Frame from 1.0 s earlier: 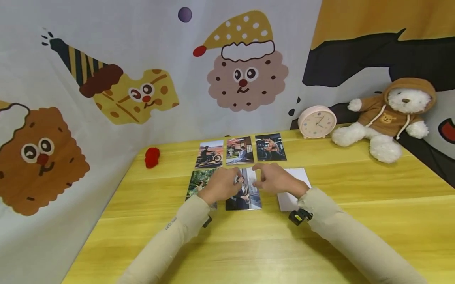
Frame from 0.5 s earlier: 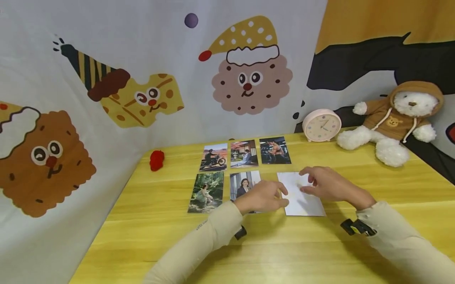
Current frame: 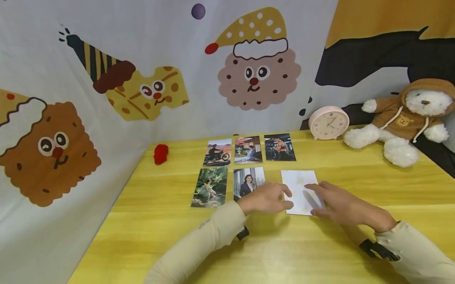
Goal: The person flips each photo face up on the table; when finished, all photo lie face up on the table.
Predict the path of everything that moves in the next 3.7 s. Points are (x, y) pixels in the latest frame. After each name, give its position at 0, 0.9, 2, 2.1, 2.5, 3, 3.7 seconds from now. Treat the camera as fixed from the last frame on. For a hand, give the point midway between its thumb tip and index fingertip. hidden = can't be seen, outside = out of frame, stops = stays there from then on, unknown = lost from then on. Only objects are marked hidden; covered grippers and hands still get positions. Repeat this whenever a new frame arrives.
sunset field photo with white back: (303, 192) (301, 193) (294, 186) (293, 186) (287, 186) (283, 177) (288, 182)
left hand: (295, 203) (292, 197) (286, 174) (287, 173) (292, 168) (280, 179) (276, 181)
right hand: (308, 201) (310, 186) (288, 180) (288, 179) (291, 165) (299, 168) (301, 175)

